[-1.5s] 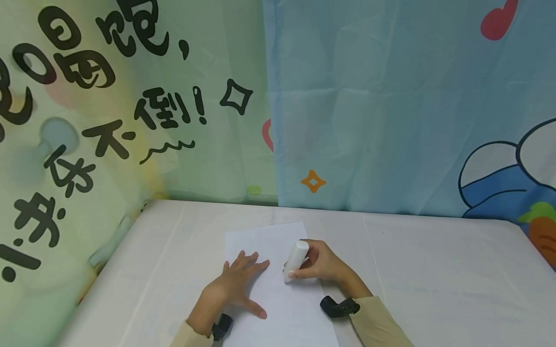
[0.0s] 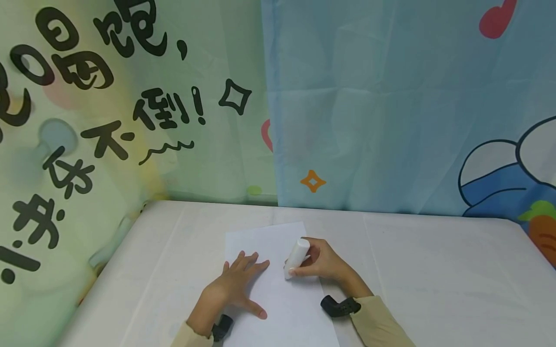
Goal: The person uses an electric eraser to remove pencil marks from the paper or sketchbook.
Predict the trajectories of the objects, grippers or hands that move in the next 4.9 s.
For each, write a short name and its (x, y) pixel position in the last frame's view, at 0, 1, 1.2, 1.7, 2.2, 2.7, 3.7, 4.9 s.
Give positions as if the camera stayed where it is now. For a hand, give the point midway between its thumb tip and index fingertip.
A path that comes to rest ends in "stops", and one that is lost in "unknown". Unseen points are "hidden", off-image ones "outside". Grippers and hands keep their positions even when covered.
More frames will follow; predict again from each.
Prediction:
white electric eraser: (297, 255) (297, 258) (297, 259) (297, 259) (297, 259) (296, 260) (296, 261) (301, 239)
right hand: (308, 256) (307, 258) (307, 258) (307, 259) (307, 259) (307, 259) (307, 257) (312, 237)

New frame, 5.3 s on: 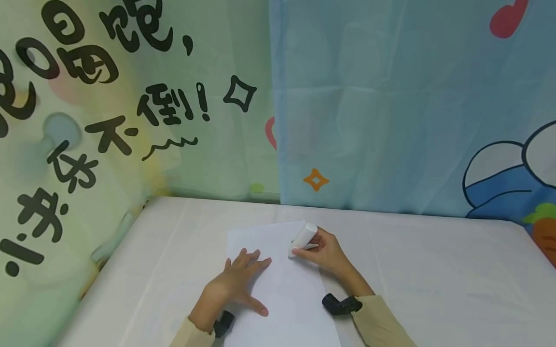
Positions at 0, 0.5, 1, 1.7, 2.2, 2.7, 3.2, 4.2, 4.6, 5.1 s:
white electric eraser: (303, 239) (302, 243) (301, 247) (300, 248) (301, 247) (300, 251) (300, 249) (302, 242) (316, 224) (311, 230)
right hand: (313, 238) (312, 242) (311, 245) (310, 247) (311, 246) (311, 251) (310, 250) (314, 240) (326, 226) (321, 230)

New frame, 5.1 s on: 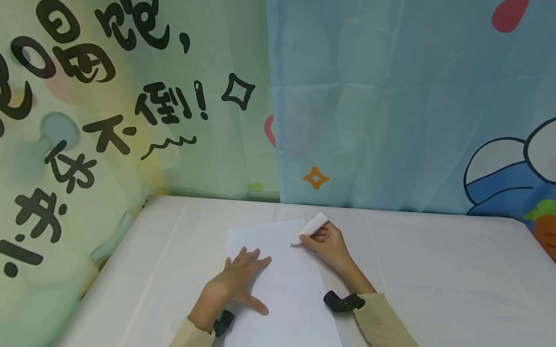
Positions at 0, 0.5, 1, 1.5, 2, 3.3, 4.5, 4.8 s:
white electric eraser: (311, 228) (311, 229) (310, 230) (310, 229) (309, 231) (310, 230) (306, 235) (304, 239)
right hand: (321, 228) (321, 229) (321, 230) (321, 229) (321, 231) (321, 230) (318, 235) (316, 240)

